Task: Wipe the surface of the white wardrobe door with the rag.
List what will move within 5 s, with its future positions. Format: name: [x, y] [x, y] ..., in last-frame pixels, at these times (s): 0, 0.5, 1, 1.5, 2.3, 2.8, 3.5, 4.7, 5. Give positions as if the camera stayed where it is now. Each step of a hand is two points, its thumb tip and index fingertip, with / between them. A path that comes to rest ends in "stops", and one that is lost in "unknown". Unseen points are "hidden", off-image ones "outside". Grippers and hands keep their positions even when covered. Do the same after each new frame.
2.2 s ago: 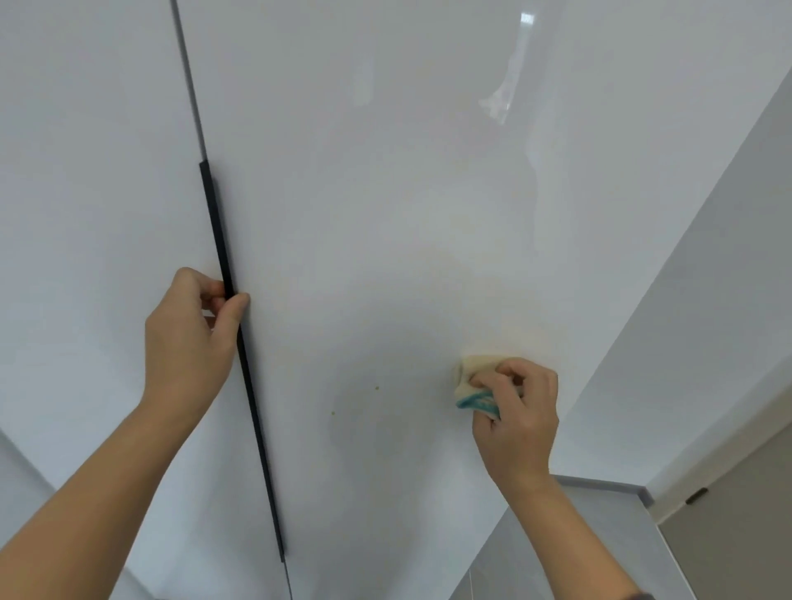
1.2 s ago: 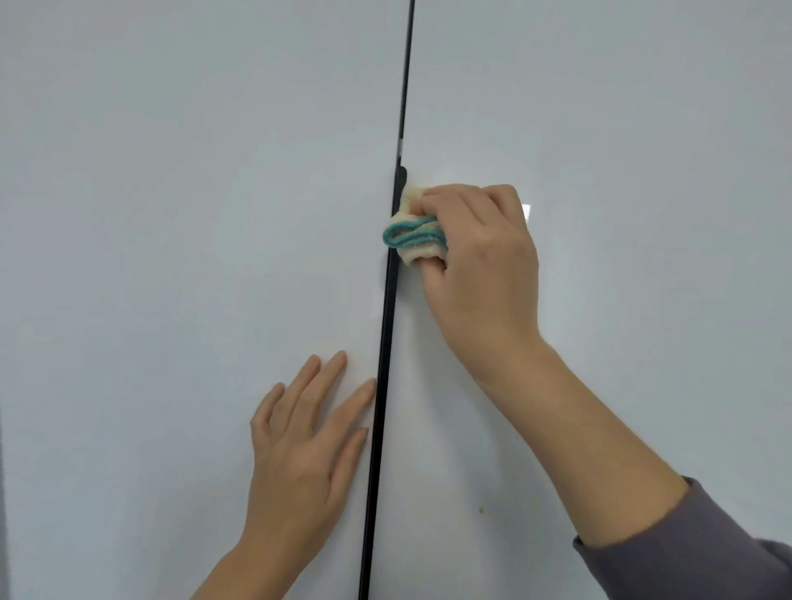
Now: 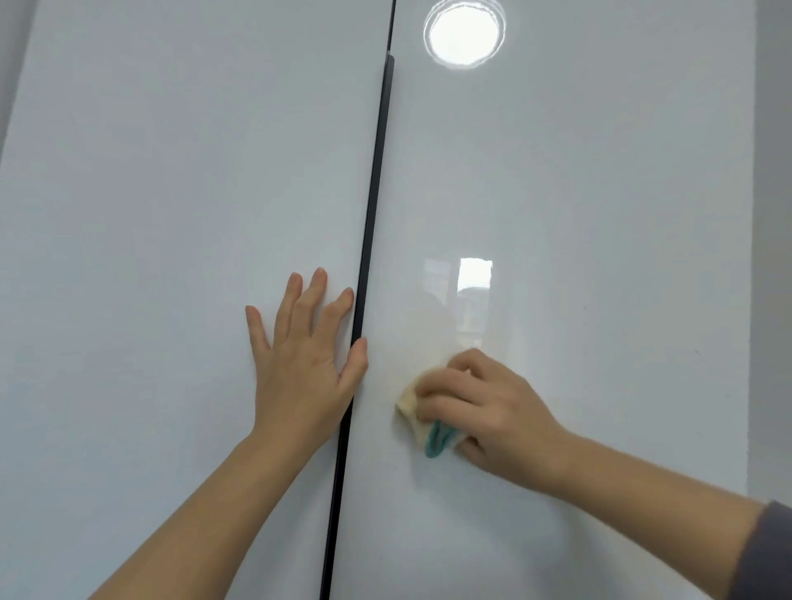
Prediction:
cream rag with teal trim: [428, 414] [461, 350] [553, 408] [652, 439] [602, 423] [502, 423] [441, 465] outside [406, 597]
left hand: [356, 338]/[348, 294] [353, 340]/[350, 298] [350, 340]/[346, 303] [355, 339]/[347, 303] [352, 343]/[348, 303] [355, 343]/[350, 300] [319, 499]/[326, 438] [338, 507]/[325, 440] [335, 505]/[325, 441]
right hand: [460, 404]/[426, 407] [495, 345]/[460, 337] [580, 406]/[552, 393] [691, 453]/[650, 424] [629, 459]/[603, 418] [531, 440]/[511, 414] [469, 482]/[444, 449] outside [427, 589]/[410, 592]

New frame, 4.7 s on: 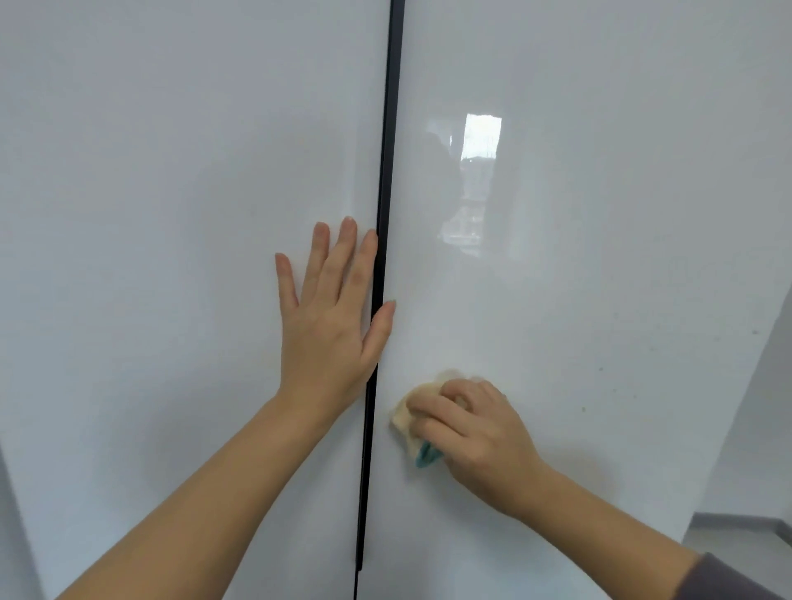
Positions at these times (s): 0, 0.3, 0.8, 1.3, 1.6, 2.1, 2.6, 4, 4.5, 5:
cream rag with teal trim: [421, 423] [446, 368] [496, 341] [555, 362] [605, 318] [665, 312] [733, 284] [479, 333] [434, 325] [403, 349]
left hand: [379, 293]/[361, 231] [375, 295]/[360, 233] [373, 294]/[359, 232] [370, 294]/[357, 231] [370, 294]/[358, 231] [370, 294]/[358, 230] [375, 289]/[358, 232] [373, 291]/[359, 233] [372, 292]/[360, 237] [346, 315]/[355, 264]
right hand: [439, 397]/[428, 416] [467, 361]/[450, 365] [522, 357]/[498, 334] [583, 380]/[557, 355] [632, 335]/[610, 305] [688, 339]/[669, 301] [769, 316]/[743, 279] [497, 340]/[486, 317] [453, 334]/[437, 308] [425, 352]/[407, 329]

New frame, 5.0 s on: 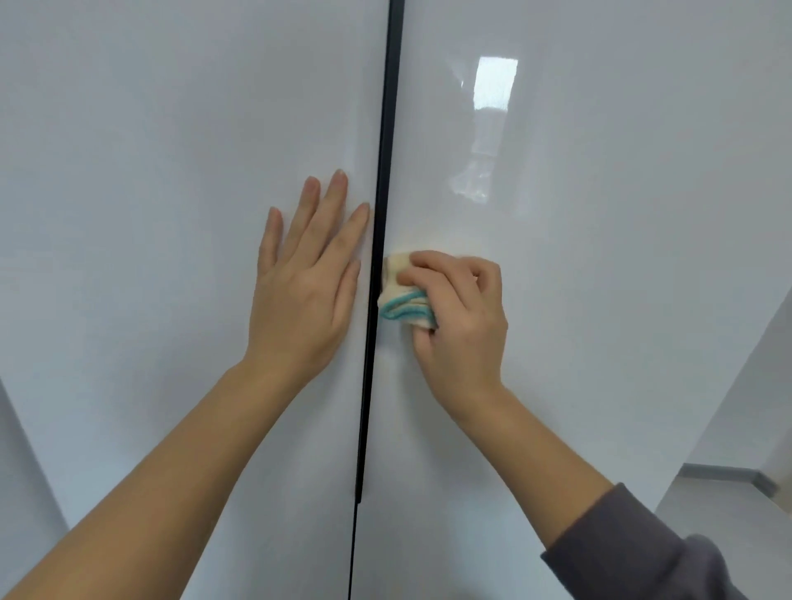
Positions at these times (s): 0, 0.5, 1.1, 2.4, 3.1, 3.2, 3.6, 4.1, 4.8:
cream rag with teal trim: [405, 292] [387, 408] [435, 419] [569, 411] [610, 458] [674, 400] [586, 510] [515, 541] [444, 599]
left hand: [345, 254]/[355, 198] [348, 416]/[347, 371] [366, 416]/[352, 374] [359, 425]/[349, 373] [412, 428]/[392, 372] [414, 428]/[392, 371] [408, 426]/[388, 372] [398, 430]/[380, 378] outside/[380, 597]
right hand: [427, 295]/[410, 271] [394, 396]/[388, 388] [460, 418]/[433, 412] [599, 439]/[570, 408] [635, 479]/[614, 446] [692, 429]/[677, 389] [604, 545]/[585, 506] [540, 563]/[518, 532] [451, 593]/[456, 574]

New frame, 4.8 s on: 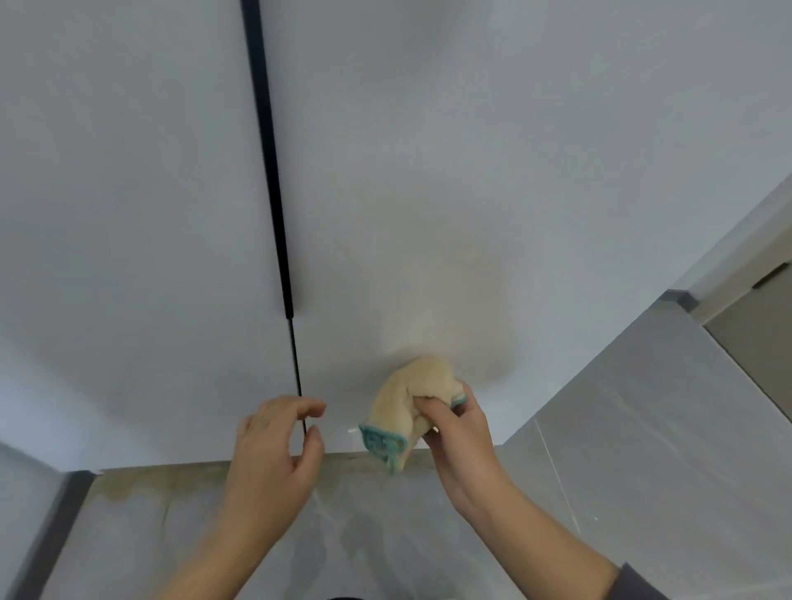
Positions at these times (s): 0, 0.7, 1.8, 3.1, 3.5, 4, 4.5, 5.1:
cream rag with teal trim: [405, 408] [345, 483] [345, 410] [372, 363] [373, 473] [368, 458] [379, 429] [429, 305]
left hand: [318, 425]/[331, 413] [333, 489]/[330, 489] [320, 409]/[319, 411] [336, 376]/[339, 349] [357, 482]/[352, 480] [354, 461]/[348, 461] [356, 427]/[355, 429] [386, 294]/[391, 296]
right hand: [412, 403]/[419, 385] [356, 488]/[353, 485] [364, 411]/[359, 405] [405, 373]/[388, 358] [387, 478]/[383, 471] [382, 456]/[384, 457] [400, 424]/[397, 423] [472, 300]/[463, 300]

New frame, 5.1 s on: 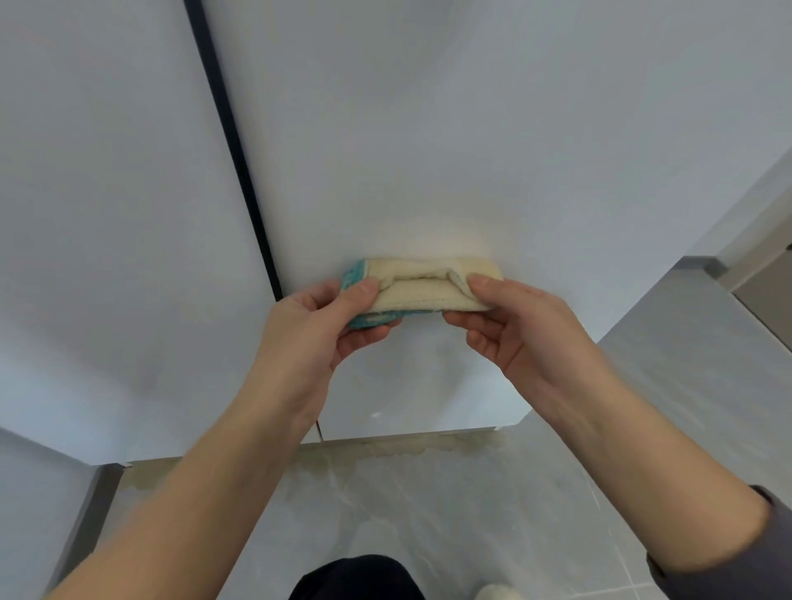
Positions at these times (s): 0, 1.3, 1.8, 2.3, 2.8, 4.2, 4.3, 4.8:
cream rag with teal trim: [421, 288] [423, 440] [449, 395] [474, 342] [505, 274] [495, 392] [507, 374] [620, 189]
left hand: [373, 279]/[382, 281] [406, 439]/[404, 438] [422, 388]/[422, 395] [435, 333]/[439, 338] [455, 271]/[456, 260] [473, 388]/[472, 392] [479, 368]/[479, 373] [566, 173]/[568, 181]
right hand: [466, 280]/[457, 281] [440, 435]/[441, 435] [476, 389]/[473, 393] [511, 334]/[504, 334] [557, 279]/[546, 264] [522, 389]/[518, 388] [536, 369]/[531, 367] [683, 177]/[680, 173]

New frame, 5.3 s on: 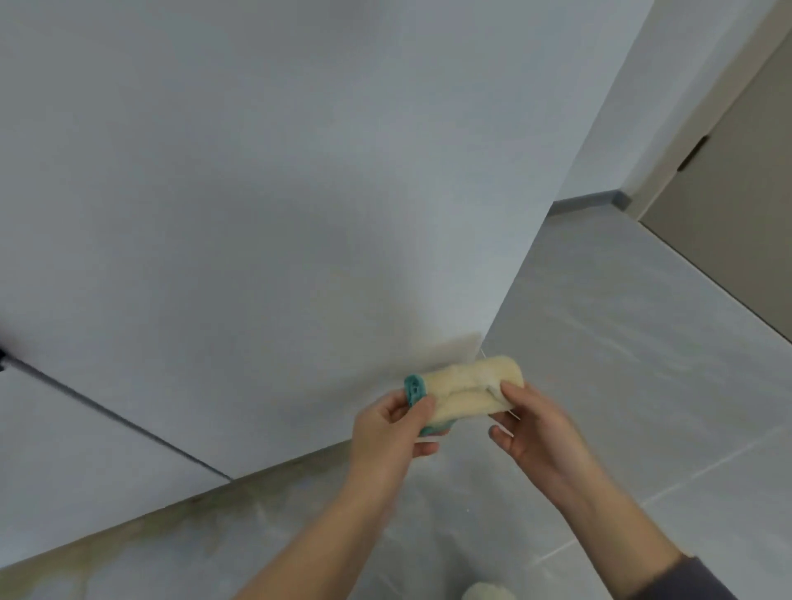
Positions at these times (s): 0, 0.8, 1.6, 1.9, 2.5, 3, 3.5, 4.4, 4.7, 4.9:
cream rag with teal trim: [464, 391] [435, 416] hidden hidden hidden hidden hidden hidden hidden hidden
left hand: [430, 398]/[430, 390] [420, 418]/[417, 425] unknown
right hand: [494, 388]/[494, 382] [457, 407]/[457, 407] unknown

